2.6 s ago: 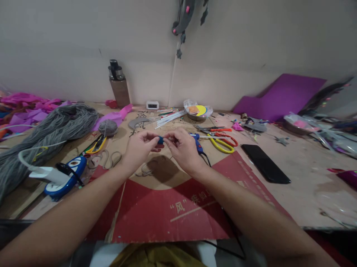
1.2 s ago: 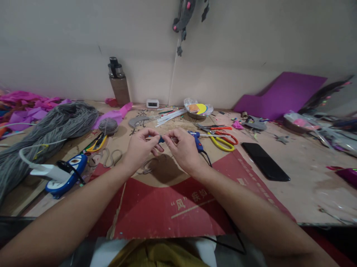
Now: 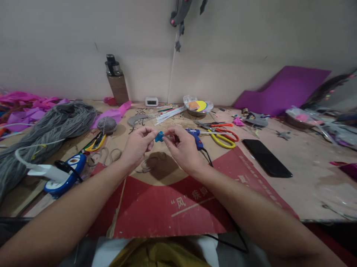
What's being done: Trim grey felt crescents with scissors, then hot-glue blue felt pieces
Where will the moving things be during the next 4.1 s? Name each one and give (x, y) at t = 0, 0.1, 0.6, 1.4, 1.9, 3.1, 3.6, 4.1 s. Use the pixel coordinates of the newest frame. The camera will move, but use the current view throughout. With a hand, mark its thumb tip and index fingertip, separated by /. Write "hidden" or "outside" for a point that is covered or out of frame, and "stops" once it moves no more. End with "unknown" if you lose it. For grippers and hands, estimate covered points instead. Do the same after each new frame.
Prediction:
small blue felt star: (159, 136) (159, 137) (161, 141) (164, 143) (162, 144) (159, 141) (156, 150) (153, 153)
grey yarn strand: (143, 168) (143, 169) (144, 167) (144, 167) (145, 167) (146, 165) (147, 160) (138, 165)
left hand: (160, 132)/(155, 135) (160, 132)/(155, 135) (163, 135)/(159, 139) (165, 139)/(163, 140) (164, 140)/(160, 142) (160, 137)/(157, 140) (156, 149)/(156, 148) (151, 137)/(151, 135)
right hand: (165, 138)/(165, 137) (164, 138)/(166, 135) (163, 138)/(165, 140) (166, 139)/(168, 141) (165, 142)/(166, 143) (164, 143)/(164, 144) (167, 149)/(165, 152) (167, 146)/(168, 150)

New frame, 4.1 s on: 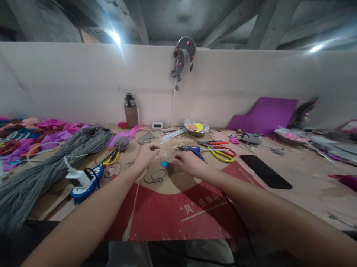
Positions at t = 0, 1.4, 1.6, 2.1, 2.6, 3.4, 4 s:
translucent water bottle with black lid: (131, 113) (131, 112) (130, 102) (171, 119) (187, 168) (189, 158) (192, 156)
left hand: (161, 150)/(161, 149) (177, 186)/(178, 187) (177, 189)/(177, 184) (160, 150)/(155, 134) (198, 197)/(178, 154) (178, 185)/(175, 139) (182, 183)/(174, 141)
right hand: (174, 158)/(175, 163) (126, 114)/(134, 109) (127, 104)/(136, 100) (166, 127)/(173, 111) (261, 143)/(220, 132) (219, 171)/(189, 128) (224, 163)/(192, 130)

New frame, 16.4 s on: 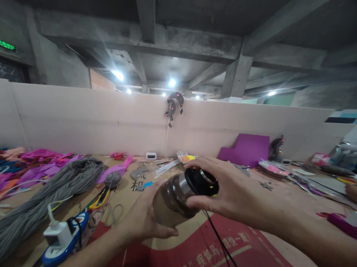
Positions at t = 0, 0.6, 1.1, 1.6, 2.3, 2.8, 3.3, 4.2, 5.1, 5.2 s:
translucent water bottle with black lid: (180, 197) (159, 182) (155, 173) (145, 154) (140, 145) (139, 146) (142, 144) stops
grey yarn strand: hidden (144, 210) (144, 210) (144, 210) (144, 210) (144, 210) (144, 210) (144, 210) (175, 220) (172, 221)
left hand: (175, 233)/(170, 178) (165, 205)/(155, 171) (160, 193)/(147, 163) (156, 207)/(159, 192) (156, 213)/(159, 197) (153, 206)/(156, 194) (149, 198)/(153, 191) (157, 180)/(156, 180) (162, 205)/(160, 206) (162, 206)/(160, 207)
right hand: (190, 198)/(186, 171) (172, 190)/(181, 144) (147, 193)/(153, 167) unknown

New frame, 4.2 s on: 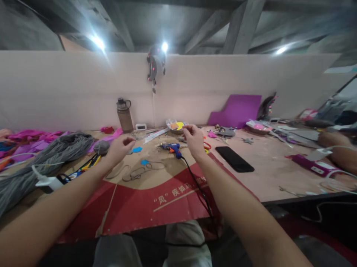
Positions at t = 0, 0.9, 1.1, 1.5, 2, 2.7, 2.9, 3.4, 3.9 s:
small blue felt star: (144, 162) (147, 164) (147, 164) (146, 156) (149, 155) stops
left hand: (136, 142)/(136, 143) (145, 164)/(144, 165) (145, 164)/(144, 166) (147, 159)/(143, 157) (148, 154)/(147, 155) (147, 153)/(148, 152) (147, 153)/(147, 153) (147, 153)/(148, 152) (147, 152)/(146, 153)
right hand: (183, 130)/(182, 129) (161, 158)/(159, 160) (159, 161)/(157, 162) (150, 161)/(149, 150) (153, 156)/(154, 153) (152, 159)/(152, 161) (150, 160)/(150, 161) (151, 159)/(150, 155) (150, 160)/(147, 159)

